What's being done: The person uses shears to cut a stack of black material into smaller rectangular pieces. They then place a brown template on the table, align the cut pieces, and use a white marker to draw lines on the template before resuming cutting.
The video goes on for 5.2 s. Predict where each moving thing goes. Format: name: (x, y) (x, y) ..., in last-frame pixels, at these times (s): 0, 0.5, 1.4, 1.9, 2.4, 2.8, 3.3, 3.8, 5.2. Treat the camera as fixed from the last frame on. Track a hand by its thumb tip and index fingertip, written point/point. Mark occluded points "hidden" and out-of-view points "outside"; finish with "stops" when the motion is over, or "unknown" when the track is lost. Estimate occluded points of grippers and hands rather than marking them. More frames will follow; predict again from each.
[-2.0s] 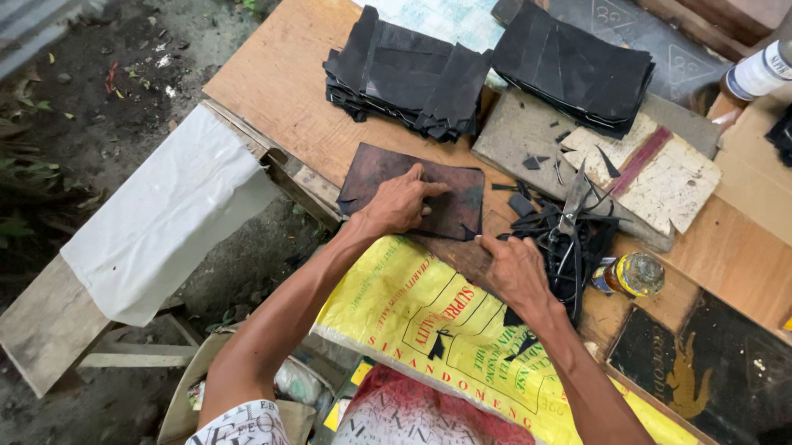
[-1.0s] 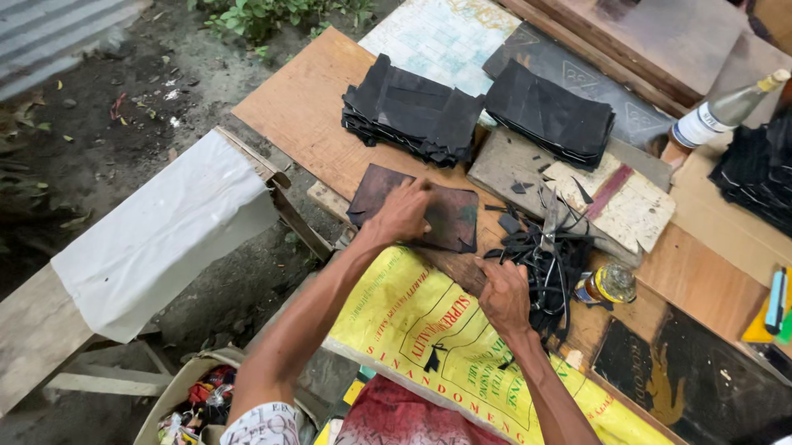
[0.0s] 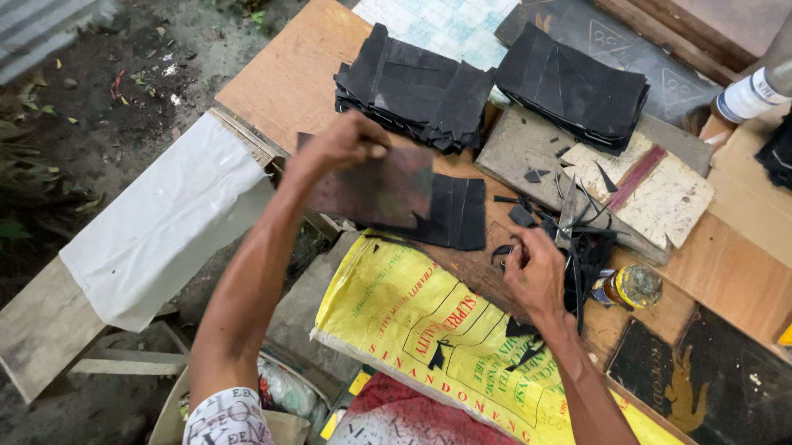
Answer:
brown rectangular template: (365, 183) (366, 189) (366, 189) (366, 189) (364, 189) (400, 205) (423, 207) (420, 205) (415, 203)
black leather panel: (433, 213) (427, 209) (428, 204) (428, 203) (426, 194) (426, 194) hidden hidden hidden
wide black leather offcut strip: hidden (468, 219) (470, 226) (532, 249) stops
left hand: (378, 152)/(389, 144) (433, 213)/(458, 196) (438, 213)/(458, 192) (427, 197)/(447, 177) (333, 196)/(295, 170) (349, 200)/(332, 186) (366, 193)/(357, 185) (344, 198)/(333, 177) (346, 201)/(337, 170)
right hand: (518, 248)/(511, 230) (480, 195)/(479, 176) (487, 199)/(479, 197) (542, 215)/(539, 204) (469, 259)/(472, 233) (469, 264)/(465, 233) (467, 262)/(476, 233) (470, 263)/(478, 232) (471, 259)/(478, 223)

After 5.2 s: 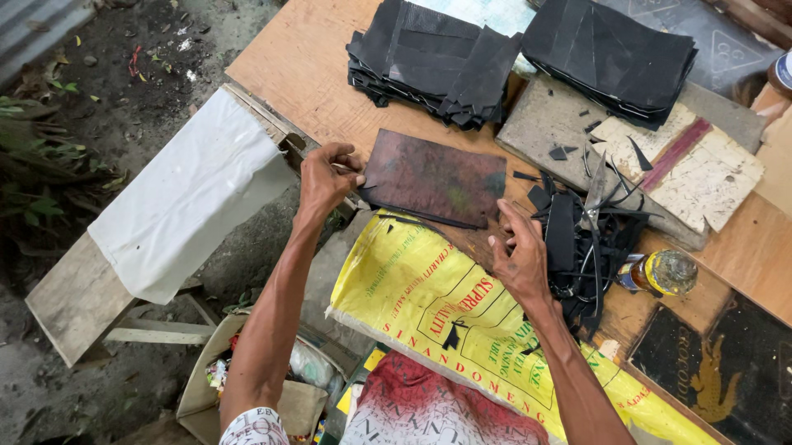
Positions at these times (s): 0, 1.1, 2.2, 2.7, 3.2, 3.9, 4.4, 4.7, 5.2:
brown rectangular template: (434, 179) (439, 198) (439, 196) (440, 200) (437, 202) (440, 208) (436, 222) stops
left hand: (361, 179)/(351, 146) (379, 183)/(376, 170) (371, 179)/(383, 159) (378, 186)/(384, 163) (355, 173)/(366, 158) (400, 177)/(395, 144) (382, 192)/(371, 192) (384, 188)/(373, 189) (385, 185)/(371, 190)
right hand: (493, 240)/(501, 202) (501, 230)/(497, 204) (499, 229)/(497, 207) (493, 226)/(471, 203) (484, 228)/(465, 207) (479, 236)/(461, 217) (477, 235)/(478, 211) stops

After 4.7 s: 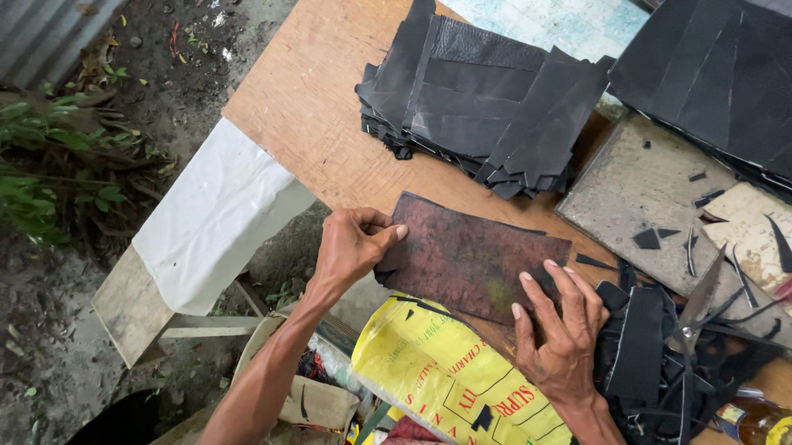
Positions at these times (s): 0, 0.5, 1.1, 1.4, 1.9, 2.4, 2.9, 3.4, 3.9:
right hand: (517, 309)/(523, 278) (516, 309)/(523, 278) (517, 309)/(524, 277) (519, 309)/(527, 276) (521, 306)/(530, 272) (540, 299)/(532, 272) (542, 306)/(538, 278) (549, 300)/(542, 274) (542, 305)/(539, 276)

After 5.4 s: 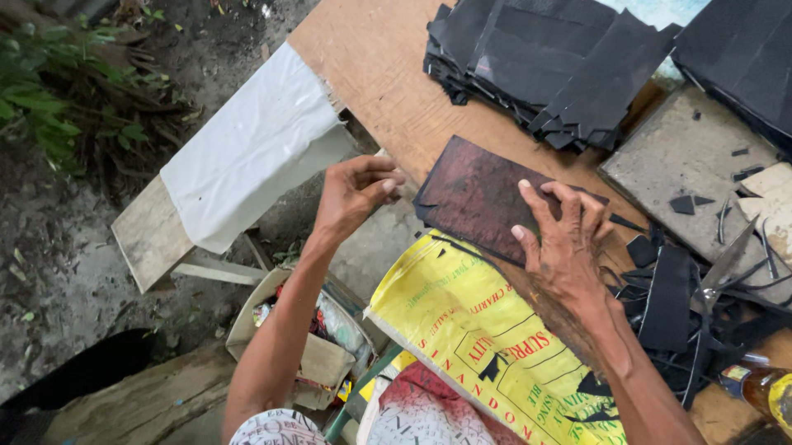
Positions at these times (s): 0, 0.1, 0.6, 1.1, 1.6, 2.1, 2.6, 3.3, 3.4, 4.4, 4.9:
brown rectangular template: (507, 201) (509, 198) (510, 198) (512, 196) (511, 195) (506, 201) (511, 202) (527, 206) (533, 199) stops
left hand: (391, 181)/(393, 165) (404, 186)/(413, 170) (424, 172)/(426, 161) (417, 169)/(435, 141) (415, 177)/(437, 146) (412, 185)/(434, 159) (447, 172)/(433, 148) (470, 180)/(449, 147) (463, 166)/(456, 133) (450, 178)/(465, 134) (455, 181)/(463, 136)
right hand: (515, 232)/(523, 191) (517, 231)/(523, 191) (521, 233)/(527, 199) (541, 242)/(552, 208) (537, 242)/(548, 209) (537, 246)/(553, 215) (532, 246)/(579, 197) (559, 242)/(615, 187) (585, 245)/(626, 201) (629, 256)/(638, 233) (615, 263)/(638, 231)

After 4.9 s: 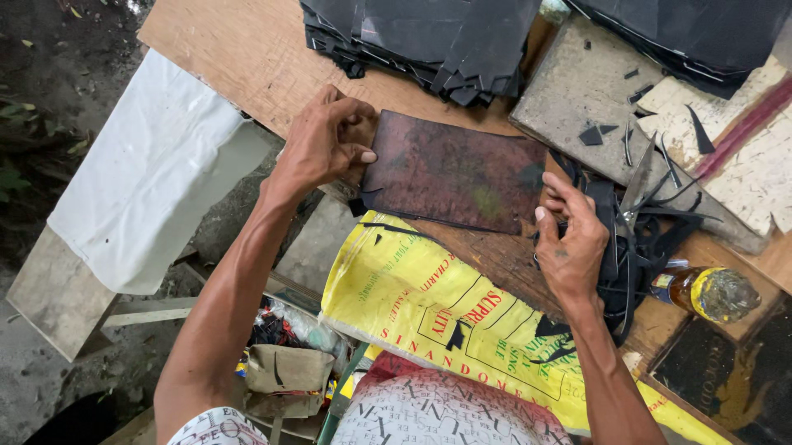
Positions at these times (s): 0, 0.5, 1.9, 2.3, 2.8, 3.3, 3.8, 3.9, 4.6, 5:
brown rectangular template: (454, 172) (460, 168) (438, 160) (432, 167) (434, 164) (445, 157) (456, 137) (459, 130) (476, 147) (473, 171)
left hand: (374, 163)/(370, 116) (371, 162)/(373, 116) (366, 134)/(385, 103) (385, 132)/(378, 115) (374, 140)/(373, 129) (381, 145)/(382, 134) (387, 159)/(390, 138) (385, 155)/(386, 135) (371, 141)/(384, 126) (432, 177)/(443, 151)
right hand: (538, 212)/(550, 177) (510, 215)/(519, 180) (472, 202)/(458, 162) (473, 201)/(457, 162) (474, 197)/(457, 160) (465, 196)/(462, 157) (462, 205)/(459, 162) (463, 203)/(460, 159) (452, 197)/(454, 144) (451, 193)/(460, 146)

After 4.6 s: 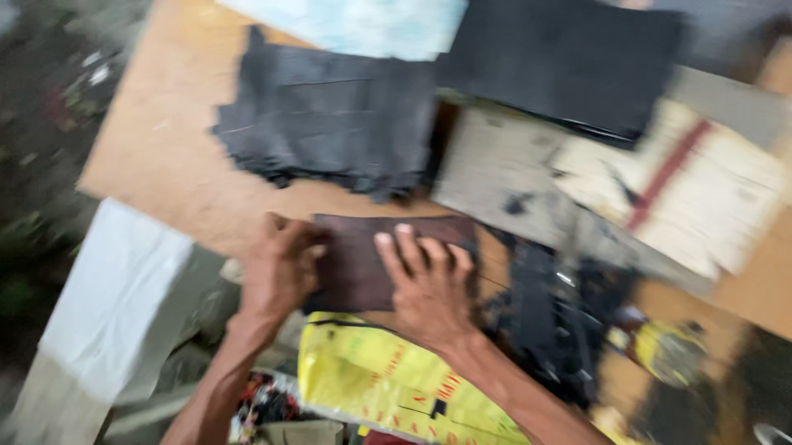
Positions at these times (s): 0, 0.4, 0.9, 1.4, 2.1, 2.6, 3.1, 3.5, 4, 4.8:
brown rectangular template: (390, 263) (381, 287) (363, 324) (373, 280) (363, 299) stops
small bottle with yellow lid: (661, 350) (661, 350) (661, 350) (661, 350) (702, 361) (732, 375) stops
white marker pen: hidden hidden hidden hidden hidden hidden outside (333, 277) (242, 257) (405, 183)
pile of black leather scraps: (559, 315) (559, 315) (559, 315) (559, 315) (540, 345) (568, 338) (556, 350) stops
left hand: (304, 248)/(315, 231) (370, 275)/(375, 250) (365, 273)/(372, 240) (367, 277)/(375, 245) (524, 359)/(514, 311) (527, 367)/(520, 317) (515, 396)/(511, 364) (341, 300)/(339, 296) (275, 252)/(283, 238) (433, 202)/(425, 189)
right hand: (397, 289)/(386, 240) (393, 288)/(389, 245) (431, 324)/(430, 299) outside (671, 364)/(749, 342) (670, 349)/(641, 304) outside (496, 335)/(488, 310) (414, 282)/(404, 260) (381, 303)/(386, 251)

